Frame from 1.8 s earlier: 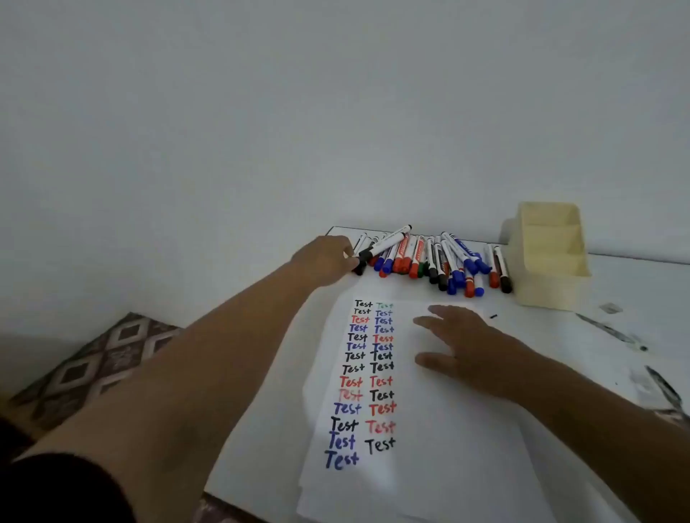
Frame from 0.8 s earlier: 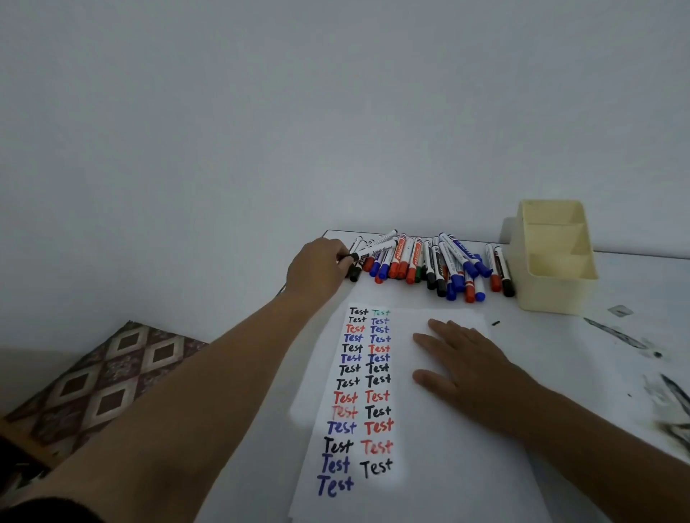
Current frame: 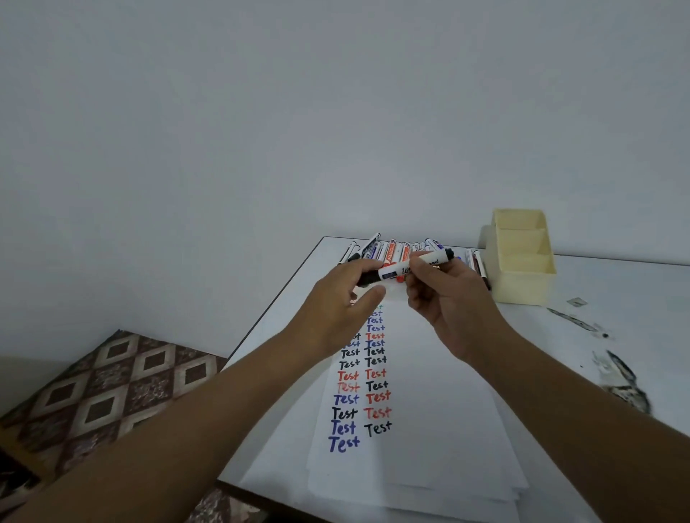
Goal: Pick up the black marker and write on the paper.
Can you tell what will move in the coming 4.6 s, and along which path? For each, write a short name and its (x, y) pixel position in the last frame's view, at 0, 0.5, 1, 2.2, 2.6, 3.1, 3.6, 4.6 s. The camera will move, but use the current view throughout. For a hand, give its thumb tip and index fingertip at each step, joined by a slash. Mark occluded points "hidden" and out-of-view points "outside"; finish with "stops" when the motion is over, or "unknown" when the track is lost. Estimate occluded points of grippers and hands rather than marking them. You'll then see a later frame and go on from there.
white marker with black end: (405, 267) (413, 274) (430, 282) (419, 280) (404, 278) (388, 291) (383, 292) (381, 299)
black marker cap: (368, 278) hidden hidden hidden (337, 299) (364, 298) (363, 295) (366, 301)
left hand: (379, 286)/(385, 264) (388, 291)/(391, 283) (359, 305)/(364, 302) (337, 310)/(334, 293) (330, 299)/(339, 293) (360, 304)/(364, 286) (357, 302)/(359, 285) (362, 301)/(364, 290)
right hand: (411, 262)/(407, 262) (405, 269)/(404, 281) (435, 265)/(430, 275) (400, 288)/(411, 283) (399, 286)/(396, 283) (403, 292)/(399, 279) (399, 296)/(396, 285) (392, 302)/(390, 294)

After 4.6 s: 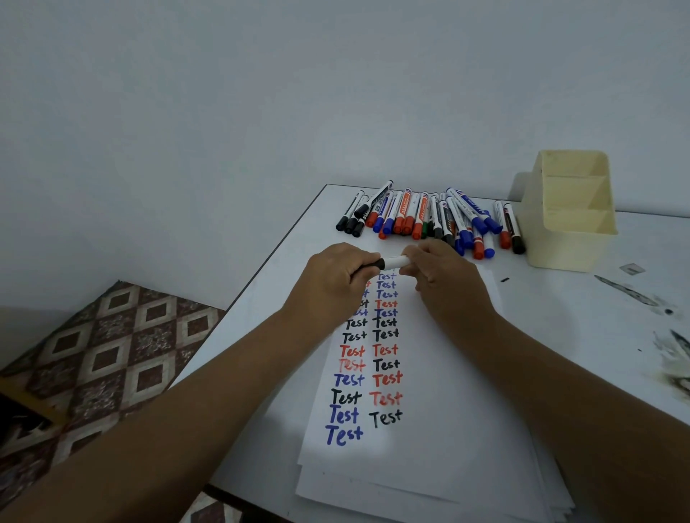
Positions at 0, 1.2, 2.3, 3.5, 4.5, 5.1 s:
white marker with black end: (396, 262) (445, 236) (443, 237) (448, 236) (453, 234) (461, 224)
black marker cap: (376, 264) (475, 222) (470, 216) (472, 216) (476, 213) (488, 194)
left hand: (372, 265)/(375, 251) (395, 299)/(370, 253) stops
right hand: (409, 265)/(405, 255) (413, 241)/(421, 240) (410, 250)/(418, 247) (416, 250)/(425, 248) (422, 248)/(430, 246) (445, 226)/(447, 228)

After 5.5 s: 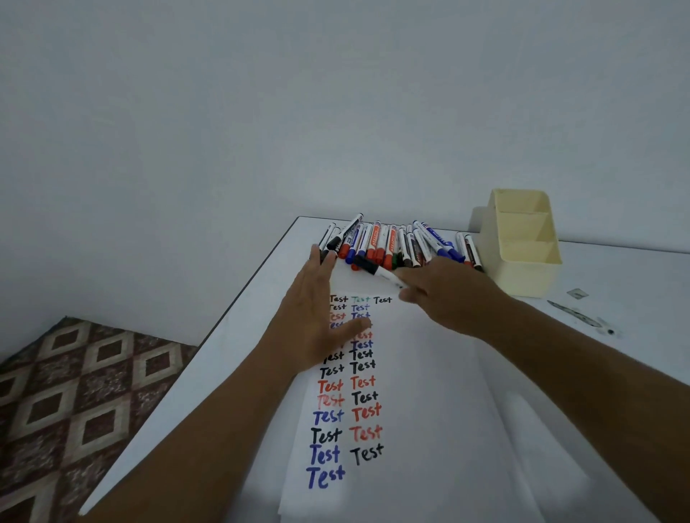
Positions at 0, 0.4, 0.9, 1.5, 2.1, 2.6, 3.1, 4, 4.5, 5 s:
white marker with black end: (388, 277) (370, 300) (373, 302) (395, 262) (368, 279) (369, 285) (481, 210) (508, 200) stops
black marker cap: (365, 264) (350, 303) (341, 305) (345, 294) (338, 298) (337, 300) (455, 233) hidden hidden hidden
left hand: (369, 321)/(330, 251) (364, 313)/(362, 280) (367, 318)/(356, 273) (344, 302)/(343, 256) (340, 305)/(341, 262) (336, 306)/(343, 270) (363, 312)/(344, 277) (362, 313)/(343, 281) (356, 298)/(342, 281) (331, 241)/(324, 240)
right hand: (399, 285)/(399, 278) (382, 307)/(379, 294) (385, 304)/(384, 293) (391, 268)/(408, 233) (360, 287)/(375, 261) (362, 294)/(376, 271) (488, 198)/(498, 172) (497, 199)/(505, 177) (387, 321)/(390, 289) (389, 318)/(392, 288)

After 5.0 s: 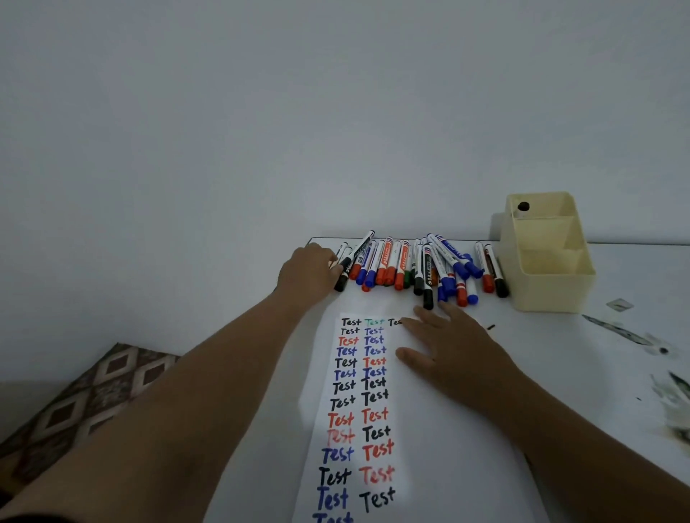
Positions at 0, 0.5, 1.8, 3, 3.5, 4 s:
black marker with striped label: (358, 247) (357, 249) (404, 284) (389, 319) (385, 333) (381, 329)
black marker cap: (346, 262) (338, 256) hidden (337, 325) (343, 344) (340, 338)
left hand: (338, 264)/(333, 262) (332, 260)/(330, 267) (380, 317)/(387, 306) (348, 336)/(344, 307) (355, 352)/(353, 331) (352, 339)/(349, 318)
right hand: (398, 345)/(402, 310) (400, 345)/(402, 312) (393, 286)/(383, 285) (391, 331)/(387, 305) (396, 327)/(389, 314) (394, 327)/(395, 318)

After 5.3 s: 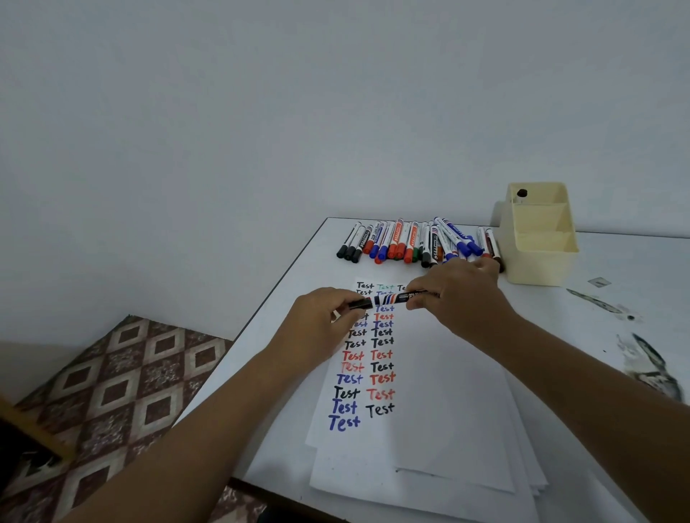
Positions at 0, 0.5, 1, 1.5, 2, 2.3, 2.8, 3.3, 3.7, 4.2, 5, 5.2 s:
black marker with striped label: (396, 298) (400, 275) (394, 285) (397, 276) (396, 280) (395, 279) (390, 288) (392, 287) (406, 281) (440, 239) (435, 257) (435, 257)
black marker cap: (360, 304) (358, 282) (358, 290) (344, 276) (354, 276) (357, 279) (358, 289) (364, 288) (376, 281) (461, 214) (460, 235) (457, 236)
left hand: (360, 311)/(365, 297) (358, 290)/(360, 274) (351, 294)/(356, 280) (352, 283)/(347, 271) (352, 284)/(355, 266) (357, 287)/(356, 273) (356, 299)/(358, 286) (361, 294)/(365, 285) (380, 298)/(371, 263) (389, 319)/(368, 276) (389, 322)/(374, 281) (388, 323)/(375, 282)
right hand: (407, 292)/(406, 284) (415, 277)/(419, 270) (408, 289)/(406, 280) (408, 275)/(412, 269) (401, 277)/(405, 268) (402, 277)/(404, 267) (403, 290)/(401, 281) (414, 296)/(415, 292) (416, 278)/(417, 268) (425, 244)/(431, 246) (405, 278)/(414, 270) (405, 281)/(413, 272)

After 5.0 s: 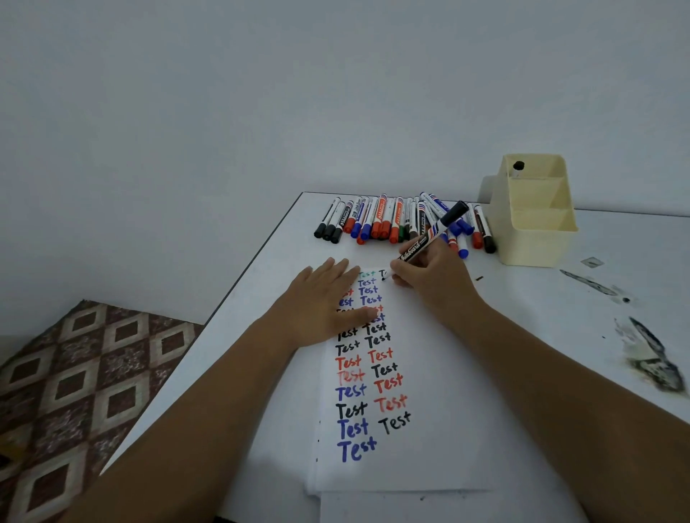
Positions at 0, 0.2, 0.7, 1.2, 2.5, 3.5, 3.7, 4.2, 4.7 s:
black marker with striped label: (427, 237) (426, 237) (429, 238) (429, 238) (447, 231) (370, 276) (376, 277) (415, 232) (389, 248)
black marker cap: (455, 212) (452, 213) (455, 215) (454, 215) (477, 203) hidden hidden (341, 270) (342, 271)
left hand: (375, 311)/(358, 264) (374, 312)/(358, 265) (374, 311)/(358, 264) (375, 311)/(358, 264) (377, 313)/(359, 262) (358, 282)/(352, 273) (361, 284)/(357, 272) (346, 274)/(340, 226) (343, 278)/(340, 227)
right hand: (393, 261)/(403, 251) (393, 264)/(401, 254) (394, 261)/(404, 253) (394, 265)/(403, 256) (412, 247)/(420, 245) (387, 281)/(375, 266) (390, 280)/(379, 266) (396, 246)/(401, 241) (366, 259)/(376, 249)

